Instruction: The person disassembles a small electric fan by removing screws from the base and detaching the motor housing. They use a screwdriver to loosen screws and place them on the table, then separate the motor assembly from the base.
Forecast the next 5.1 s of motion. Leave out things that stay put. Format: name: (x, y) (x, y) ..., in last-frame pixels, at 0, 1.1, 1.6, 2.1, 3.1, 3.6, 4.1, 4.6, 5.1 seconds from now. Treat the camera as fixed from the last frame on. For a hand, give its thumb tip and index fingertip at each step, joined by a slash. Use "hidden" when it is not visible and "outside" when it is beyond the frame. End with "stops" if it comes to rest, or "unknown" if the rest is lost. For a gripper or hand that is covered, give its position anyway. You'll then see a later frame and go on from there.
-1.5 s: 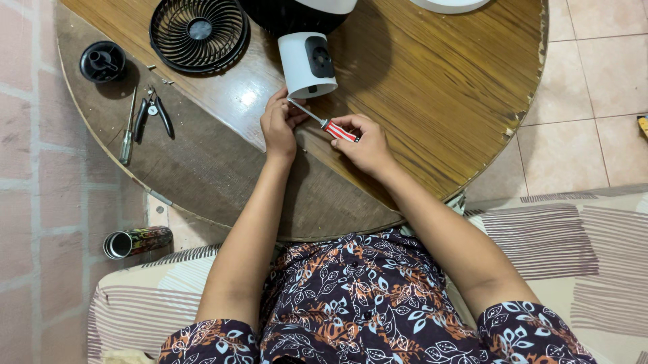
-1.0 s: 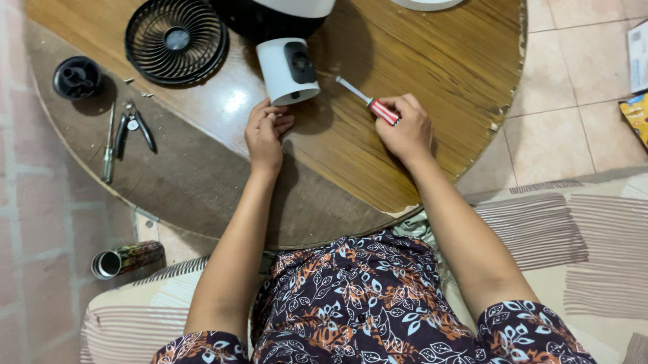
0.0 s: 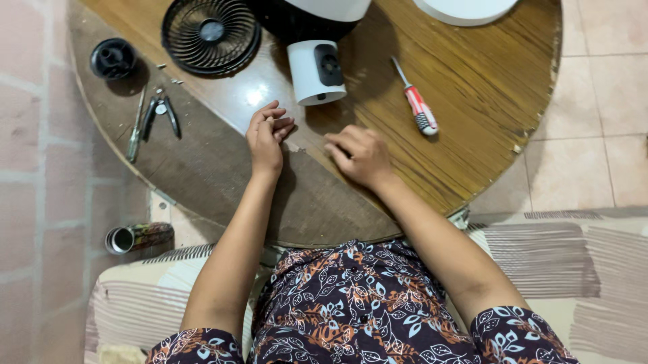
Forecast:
red and white screwdriver: (414, 98) (414, 98) (414, 98) (414, 98) (414, 98) (391, 96) (358, 123) (344, 124) (345, 122)
black and white fan body: (311, 35) (311, 35) (311, 35) (311, 35) (311, 35) (311, 35) (299, 29) stops
small metal screw: hidden (213, 112) (163, 80) (173, 90) stops
left hand: (268, 119)/(280, 110) (172, 126)/(187, 124) (169, 119)/(186, 120) (174, 121)/(190, 123) (291, 115)/(271, 94) (296, 108)/(286, 107) (293, 97)/(292, 99) (297, 81)/(312, 84) (313, 89)/(318, 85)
right hand: (330, 147)/(332, 139) (209, 107)/(209, 104) (160, 84)/(159, 79) (212, 95)/(212, 96) (387, 125)/(388, 114) (389, 110)/(398, 94) (357, 138)/(359, 127) (349, 136)/(340, 131) (349, 132)/(342, 127)

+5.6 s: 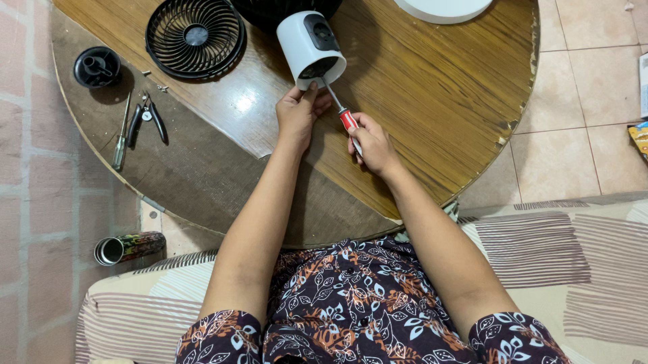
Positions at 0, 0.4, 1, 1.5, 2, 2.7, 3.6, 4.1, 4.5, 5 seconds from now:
right hand: (352, 128)/(345, 123) (352, 127)/(345, 124) (352, 126)/(344, 124) (349, 118)/(325, 116) (339, 132)/(349, 110) (346, 125)/(334, 119) (344, 125)/(339, 113) (356, 122)/(339, 126) (348, 137)/(354, 114) (358, 122)/(346, 123)

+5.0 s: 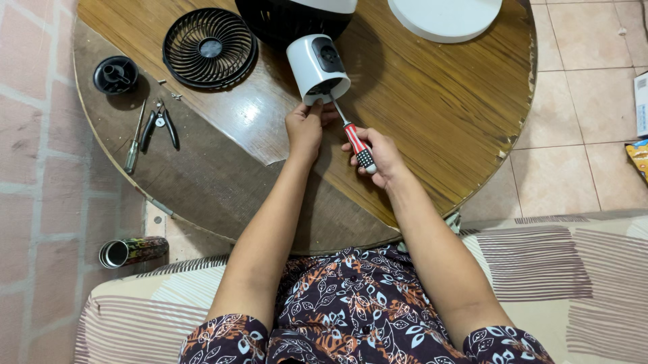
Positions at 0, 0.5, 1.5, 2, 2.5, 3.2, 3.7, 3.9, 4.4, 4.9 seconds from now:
right hand: (362, 131)/(351, 132) (350, 137)/(358, 122) (353, 141)/(361, 123) (354, 147)/(359, 122) (362, 135)/(349, 132) (359, 136)/(354, 128) (356, 137)/(358, 125) (355, 144)/(357, 121) (359, 137)/(349, 129) (360, 136)/(354, 127)

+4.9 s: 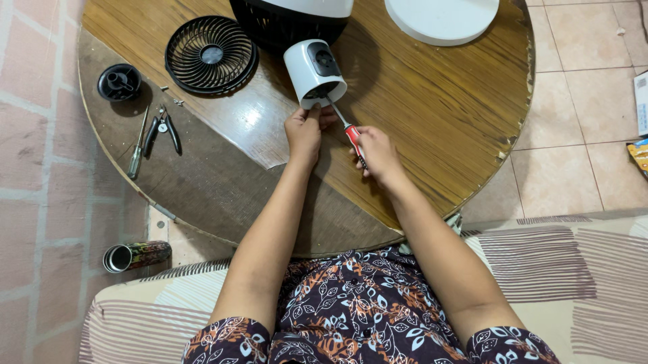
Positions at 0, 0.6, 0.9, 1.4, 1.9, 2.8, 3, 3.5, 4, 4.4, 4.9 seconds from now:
right hand: (359, 138)/(353, 129) (354, 142)/(361, 122) (363, 135)/(350, 132) (356, 139)/(362, 123) (359, 145)/(360, 124) (357, 142)/(367, 120) (359, 139)/(357, 131) (357, 145)/(363, 123) (360, 142)/(369, 127) (365, 138)/(357, 135) (360, 142)/(365, 124)

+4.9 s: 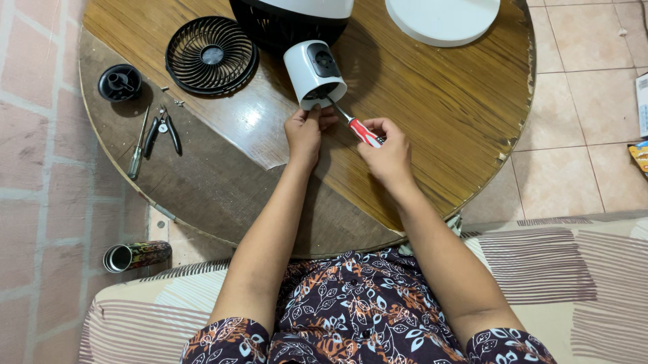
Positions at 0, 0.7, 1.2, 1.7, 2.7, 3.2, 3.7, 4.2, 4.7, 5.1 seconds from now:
right hand: (360, 142)/(366, 125) (356, 141)/(359, 127) (356, 145)/(358, 124) (362, 139)/(351, 131) (357, 143)/(362, 120) (359, 143)/(356, 129) (371, 134)/(358, 130) (361, 142)/(364, 122) (364, 139)/(356, 134) (358, 148)/(363, 127)

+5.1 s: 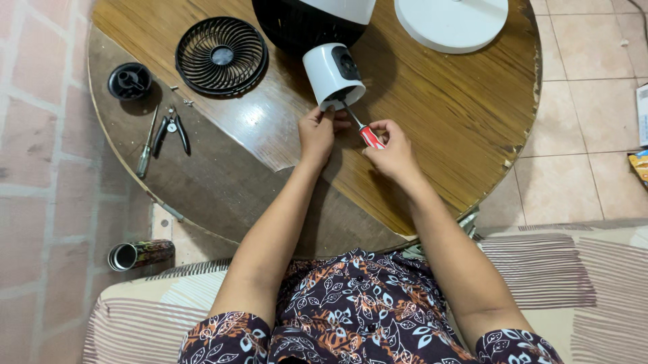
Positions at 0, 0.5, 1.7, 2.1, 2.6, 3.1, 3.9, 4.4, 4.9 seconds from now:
right hand: (366, 147)/(371, 127) (384, 135)/(368, 137) (370, 152)/(375, 138) (376, 149)/(374, 138) (374, 147)/(369, 134) (381, 146)/(373, 129) (374, 139)/(367, 131) (373, 143)/(374, 128) (373, 149)/(372, 130)

